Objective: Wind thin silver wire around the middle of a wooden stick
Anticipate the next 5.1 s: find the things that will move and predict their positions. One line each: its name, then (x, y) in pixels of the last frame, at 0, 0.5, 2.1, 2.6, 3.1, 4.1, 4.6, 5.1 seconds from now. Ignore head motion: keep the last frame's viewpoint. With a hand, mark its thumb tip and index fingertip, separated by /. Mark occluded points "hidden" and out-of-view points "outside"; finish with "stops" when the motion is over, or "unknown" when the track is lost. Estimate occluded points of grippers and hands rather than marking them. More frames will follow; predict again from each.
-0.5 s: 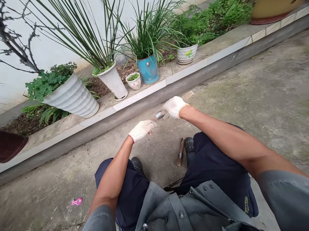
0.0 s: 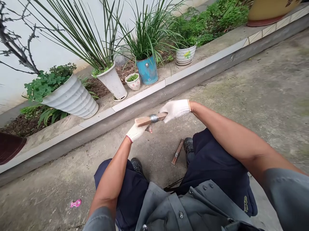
light wooden stick with wire coil: (160, 117) (170, 109) (168, 121) (164, 104) (171, 117) (174, 115) (154, 102) (175, 129)
thin silver wire: (152, 123) (156, 122) (156, 124) (156, 116) (157, 126) (159, 124) (149, 118) (160, 134)
left hand: (153, 121)/(153, 126) (153, 127)/(154, 131) (150, 123)/(149, 128) (159, 124)/(161, 128) (153, 124)/(152, 127) (155, 124)/(155, 129) (155, 127)/(158, 132) (152, 130)/(153, 133)
right hand: (165, 122)/(166, 119) (171, 115)/(168, 114) (175, 122)/(172, 123) (163, 108)/(162, 107) (171, 123)/(170, 121) (173, 120)/(173, 120) (154, 111)/(158, 106) (175, 138)/(173, 135)

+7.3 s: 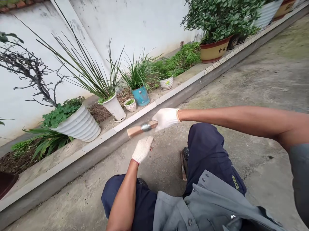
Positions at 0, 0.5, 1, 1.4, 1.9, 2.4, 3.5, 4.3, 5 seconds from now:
light wooden stick with wire coil: (152, 124) (173, 127) (155, 122) (168, 123) (156, 133) (165, 118) (155, 121) (159, 124) (162, 116)
thin silver wire: (149, 133) (160, 139) (154, 134) (159, 137) (154, 139) (158, 135) (147, 127) (150, 130) (154, 128)
left hand: (152, 137)/(155, 143) (154, 140)/(155, 146) (158, 139)/(159, 145) (154, 139)/(154, 145) (159, 140)/(159, 147) (160, 143)/(161, 148) (149, 130)/(150, 133) (145, 129)/(146, 133) (154, 133)/(155, 138)
right hand: (155, 131)/(158, 126) (173, 132)/(172, 131) (157, 127)/(159, 123) (168, 129)/(167, 128) (162, 141)/(165, 136) (163, 125)/(162, 123) (154, 122)/(154, 122) (161, 124)/(161, 126) (161, 117)/(162, 119)

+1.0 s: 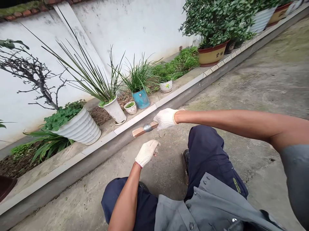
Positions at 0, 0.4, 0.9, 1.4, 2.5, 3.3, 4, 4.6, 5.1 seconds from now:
light wooden stick with wire coil: (155, 124) (169, 126) (157, 136) (165, 120) (155, 123) (159, 127) (162, 119) (159, 132) (164, 118)
thin silver wire: (154, 137) (159, 139) (154, 142) (159, 137) (147, 130) (151, 132) (155, 130) (153, 133) (155, 129)
left hand: (159, 142)/(160, 147) (155, 142)/(155, 148) (159, 142)/(160, 149) (160, 145)/(162, 150) (150, 133)/(151, 136) (146, 131)/(147, 136) (155, 136)/(156, 140) (151, 131)/(150, 137) (158, 135)/(160, 140)
right hand: (158, 130)/(160, 125) (168, 131)/(168, 130) (162, 143)/(165, 138) (164, 128)/(163, 126) (155, 125)/(155, 125) (162, 127)/(161, 128) (162, 120)/(162, 121) (163, 131)/(163, 132) (164, 119)/(163, 120)

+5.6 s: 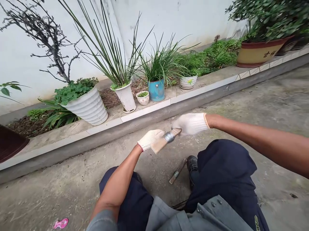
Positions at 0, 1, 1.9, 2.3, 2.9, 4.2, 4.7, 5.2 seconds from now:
light wooden stick with wire coil: (174, 133) (176, 136) (182, 129) (171, 117) (182, 128) (170, 126) (176, 120) (161, 121)
thin silver wire: (166, 135) (166, 136) (167, 137) (163, 127) (167, 136) (163, 132) (162, 131) (155, 124)
left hand: (163, 131)/(163, 142) (163, 133)/(162, 137) (160, 134)/(162, 137) (164, 134)/(164, 140) (160, 133)/(161, 137) (162, 132)/(162, 137) (158, 133)/(156, 138) (156, 126)/(155, 131)
right hand: (181, 133)/(180, 133) (182, 137)/(182, 134) (186, 129)/(184, 130) (174, 124)/(176, 121) (183, 132)/(183, 131) (176, 134)/(176, 130) (175, 123)/(175, 123) (164, 127)/(165, 125)

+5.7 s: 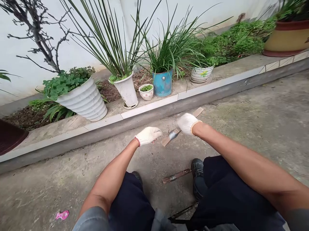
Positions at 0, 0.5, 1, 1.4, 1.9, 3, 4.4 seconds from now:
light wooden stick with wire coil: (182, 126) (170, 116) (179, 139) (171, 117) (178, 142) (175, 136) (183, 120)
thin silver wire: (166, 134) (163, 124) (167, 139) (164, 126) (166, 139) (165, 135) (169, 131)
left hand: (162, 134)/(159, 139) (165, 134)/(165, 139) (162, 135)/(161, 140) (167, 136)/(164, 141) (161, 134)/(160, 139) (162, 137)/(160, 141) (166, 139)/(167, 142)
right hand: (184, 130)/(182, 131) (170, 124)/(173, 123) (187, 140)/(184, 142) (173, 124)/(175, 122) (188, 143)/(185, 145) (181, 143)/(181, 139) (183, 125)/(180, 123)

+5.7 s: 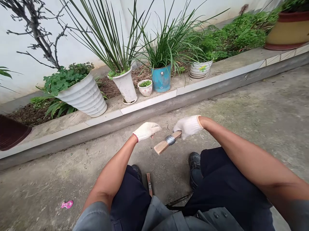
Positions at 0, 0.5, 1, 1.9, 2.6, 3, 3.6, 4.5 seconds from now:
light wooden stick with wire coil: (175, 136) (175, 103) (173, 132) (174, 137) (184, 131) (171, 124) (177, 140) hidden
thin silver wire: (165, 133) (165, 115) (164, 130) (164, 133) (166, 134) (162, 129) (166, 137) (165, 138)
left hand: (160, 129)/(160, 133) (164, 131)/(164, 134) (160, 128)/(159, 133) (160, 129)/(158, 134) (160, 130)/(158, 136) (163, 132)/(159, 137) stops
right hand: (185, 138)/(183, 137) (175, 109)/(177, 109) (181, 137)/(180, 134) (183, 141)/(183, 137) (190, 134)/(186, 133) (176, 131)/(177, 128) (185, 141)/(184, 138) unknown

